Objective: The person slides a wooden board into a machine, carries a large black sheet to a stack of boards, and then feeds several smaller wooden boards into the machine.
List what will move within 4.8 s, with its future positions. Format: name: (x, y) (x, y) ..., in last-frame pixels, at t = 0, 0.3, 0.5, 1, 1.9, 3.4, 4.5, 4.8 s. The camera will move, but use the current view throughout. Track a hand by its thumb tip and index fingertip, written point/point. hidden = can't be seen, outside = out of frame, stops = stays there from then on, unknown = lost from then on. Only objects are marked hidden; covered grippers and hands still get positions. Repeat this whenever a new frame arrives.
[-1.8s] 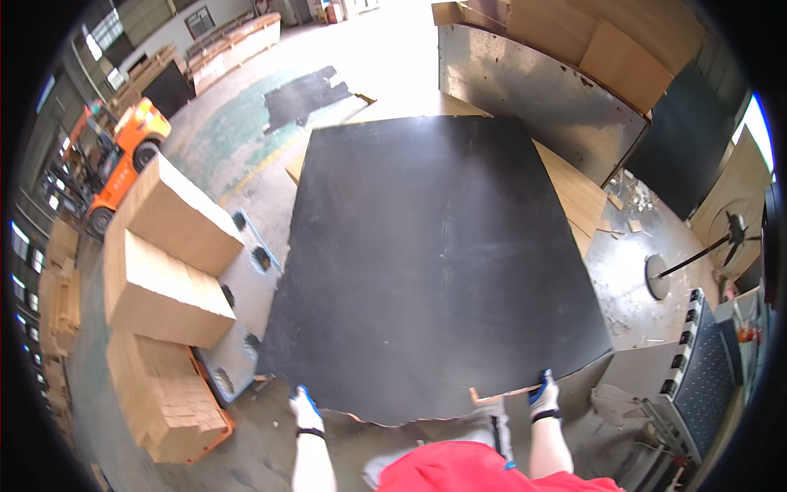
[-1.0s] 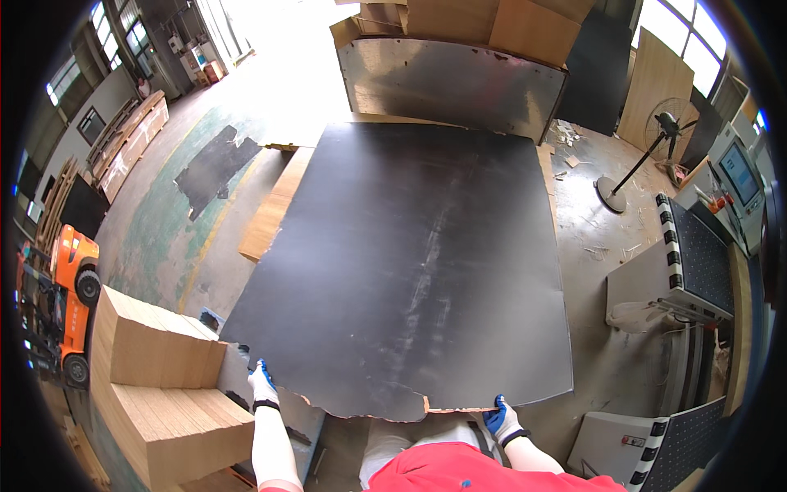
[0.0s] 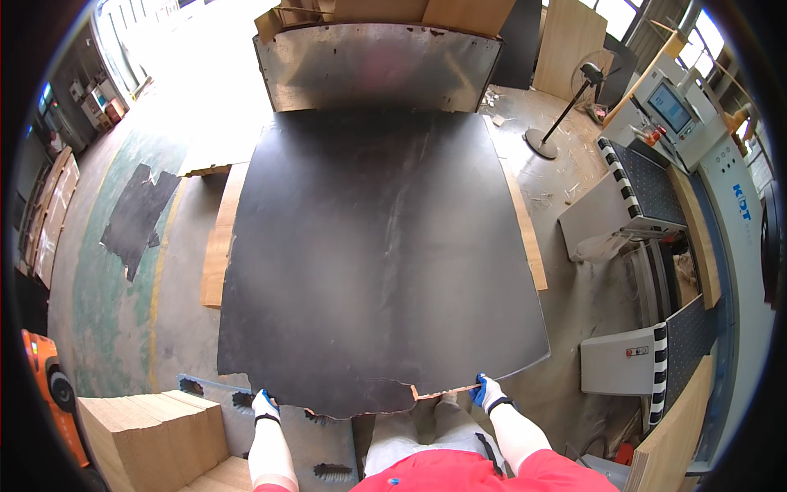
large black sheet: (379, 240) (363, 249) (364, 246) (362, 244) (389, 221) (435, 220) (434, 219) (423, 220)
left hand: (262, 387)/(263, 386) (272, 387)/(265, 394) (297, 378)/(279, 388) (320, 306)/(309, 342) (320, 300)/(324, 323) (458, 262)/(459, 237) (436, 255)/(436, 230) (440, 257)/(440, 232)
right hand: (481, 372)/(479, 376) (486, 371)/(485, 378) (475, 361)/(475, 366) (465, 282)/(467, 317) (460, 287)/(455, 316) (493, 337)/(483, 326) (476, 333)/(469, 355) (479, 336)/(469, 351)

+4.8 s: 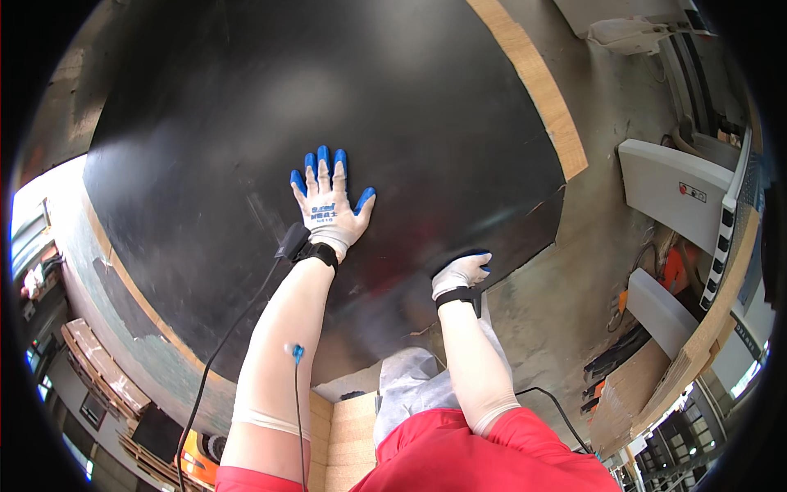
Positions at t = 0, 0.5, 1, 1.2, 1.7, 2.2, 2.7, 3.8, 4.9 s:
large black sheet: (307, 129) (317, 139) (316, 150) (325, 145) (292, 160) (221, 253) (202, 301) (198, 302) (207, 308)
jagged black sheet strip: hidden hidden hidden hidden (413, 329) (342, 374) (314, 386) (314, 378) (325, 330)
left hand: (368, 192)/(341, 150) (369, 197)/(340, 155) (369, 193)/(340, 150) (366, 195)/(339, 152) (370, 184)/(342, 146) (271, 355)/(267, 372) (253, 368)/(269, 383) (296, 365)/(316, 379) (306, 332)/(318, 321)
right hand: (491, 254)/(483, 267) (495, 262)/(492, 281) (471, 258)/(484, 254) (494, 240)/(482, 227) (441, 273)/(473, 270) (276, 266)/(256, 238) (217, 307)/(198, 287) (218, 307)/(199, 288) (222, 319)/(200, 301)

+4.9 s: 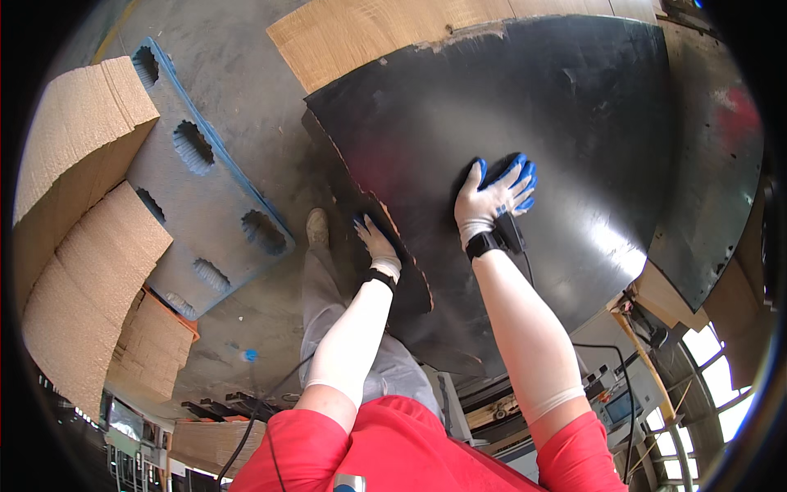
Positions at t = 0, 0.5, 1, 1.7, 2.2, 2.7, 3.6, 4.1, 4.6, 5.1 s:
large black sheet: (516, 160) (531, 192) (557, 258) (539, 267) (531, 264) (546, 247) (561, 286) (587, 313) (615, 324) (607, 301)
jagged black sheet strip: (375, 240) (376, 261) (386, 288) hidden hidden (405, 246) (356, 292) (395, 360) (481, 374) (366, 329)
left hand: (372, 215)/(367, 211) (419, 286)/(384, 283) (428, 303)/(393, 301) (417, 275)/(430, 262) (403, 250)/(418, 239) (418, 247)/(434, 248) (329, 328)/(339, 317) (373, 404)/(368, 398) (491, 381)/(484, 368) (363, 366)/(359, 369)
right hand: (486, 166)/(533, 161) (500, 162)/(548, 162) (510, 285)/(541, 282) (509, 303)/(539, 297) (495, 295)/(529, 289) (517, 316)/(546, 311) (509, 304)/(537, 297) stops

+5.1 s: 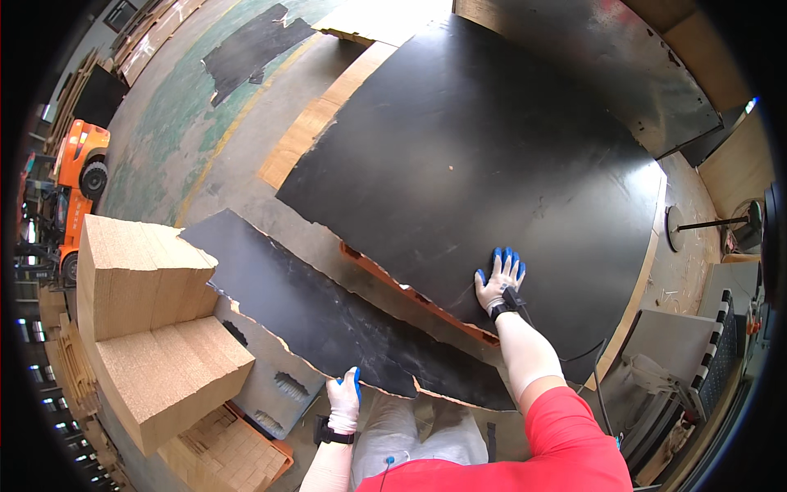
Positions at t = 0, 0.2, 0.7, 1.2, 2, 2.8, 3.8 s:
large black sheet: (492, 172) (506, 183) (581, 209) (581, 209) (581, 209) (581, 209) (594, 216)
jagged black sheet strip: (338, 326) (305, 342) (202, 383) hidden hidden hidden hidden
left hand: (351, 367)/(353, 376) (288, 372)/(293, 382) (133, 469)/(102, 447) unknown
right hand: (480, 273)/(501, 250) (478, 278)/(499, 255) (440, 400)/(448, 389) (565, 420)/(559, 408) (698, 388)/(703, 354) (516, 367)/(513, 370) (601, 380)/(599, 378)

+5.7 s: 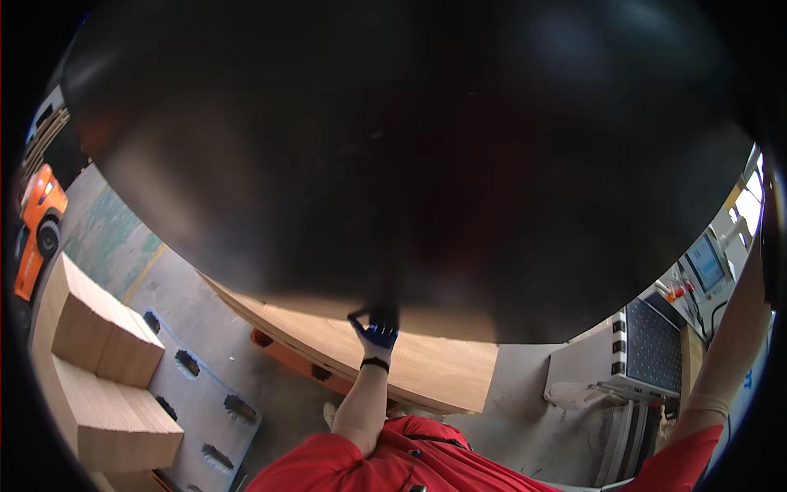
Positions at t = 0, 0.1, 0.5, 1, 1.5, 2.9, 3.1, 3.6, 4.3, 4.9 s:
large black sheet: (412, 148) (392, 159) (380, 230) (402, 278) (392, 279) (360, 276) (358, 278) (367, 270) (365, 265) (368, 254)
left hand: (348, 312)/(376, 305) (326, 328)/(349, 319) (315, 355)/(322, 353) (327, 369)/(321, 385) (311, 350)/(283, 369) (270, 320)/(254, 333) (263, 319)/(249, 333) (252, 318)/(246, 331) (277, 311)/(257, 305) (297, 319)/(293, 323)

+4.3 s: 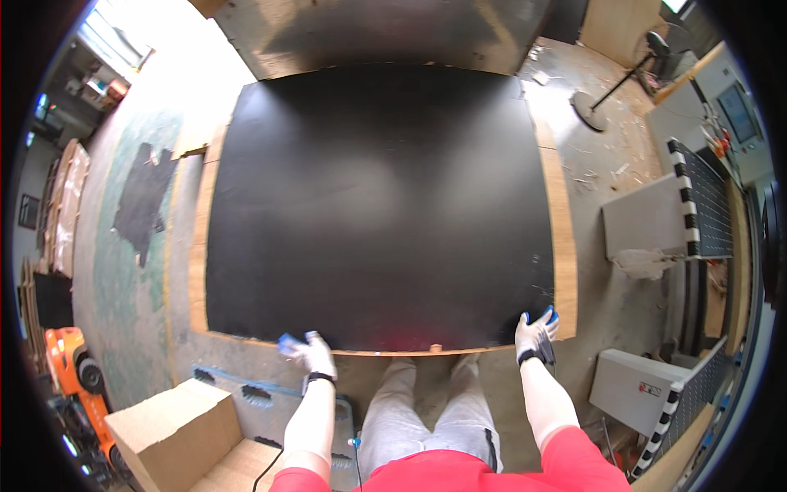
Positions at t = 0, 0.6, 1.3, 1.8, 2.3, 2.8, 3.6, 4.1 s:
large black sheet: (379, 197) (376, 178) (376, 178) hidden hidden hidden hidden hidden
stack of light wooden boards: (739, 264) (739, 264) (739, 264) (739, 264) (739, 264) (736, 269) (725, 292) (720, 314)
left hand: (307, 332)/(283, 336) (335, 328)/(332, 331) (588, 348)/(583, 349) (690, 319)/(686, 313) (725, 256)/(722, 256) (728, 196)/(725, 195) (730, 188)/(721, 183) (738, 233)/(731, 228)
right hand: (526, 316)/(555, 309) (508, 336)/(515, 333) (622, 409)/(616, 410) (709, 348)/(707, 333) (716, 345)/(715, 338) (738, 311)/(732, 306) (740, 340)/(741, 351) (743, 298)/(739, 305)

